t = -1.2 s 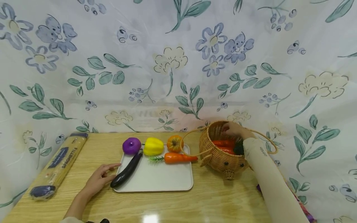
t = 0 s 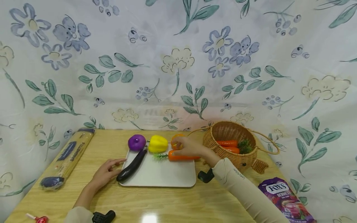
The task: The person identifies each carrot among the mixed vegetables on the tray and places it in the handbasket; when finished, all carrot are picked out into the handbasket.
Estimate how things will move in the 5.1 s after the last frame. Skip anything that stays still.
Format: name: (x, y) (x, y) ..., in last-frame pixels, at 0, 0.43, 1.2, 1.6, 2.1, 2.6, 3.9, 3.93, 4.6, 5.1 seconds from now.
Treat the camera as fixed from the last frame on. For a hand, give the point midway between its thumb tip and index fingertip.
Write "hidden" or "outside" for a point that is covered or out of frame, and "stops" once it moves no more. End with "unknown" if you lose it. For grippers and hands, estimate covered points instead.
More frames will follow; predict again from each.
orange carrot with green top: (181, 157) (181, 155) (171, 166) (170, 166) (170, 166) (172, 164) (176, 167) (176, 167) (179, 160) (186, 152)
right hand: (168, 150) (166, 155) (155, 168) (159, 172) (164, 166) (166, 169) (175, 170) (176, 170) (180, 163) (187, 154)

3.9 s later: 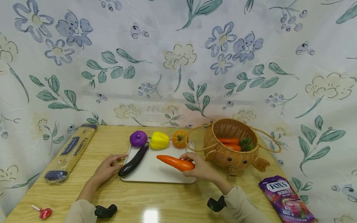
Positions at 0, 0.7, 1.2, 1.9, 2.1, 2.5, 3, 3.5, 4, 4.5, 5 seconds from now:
orange carrot with green top: (177, 164) (180, 157) (188, 149) (212, 130) (215, 129) (224, 127) (232, 127) (232, 132) (229, 136) (228, 138) (227, 140)
right hand: (177, 167) (181, 160) (189, 151) (213, 132) (216, 131) (224, 129) (233, 128) (232, 132) (225, 136) (224, 138) (225, 140)

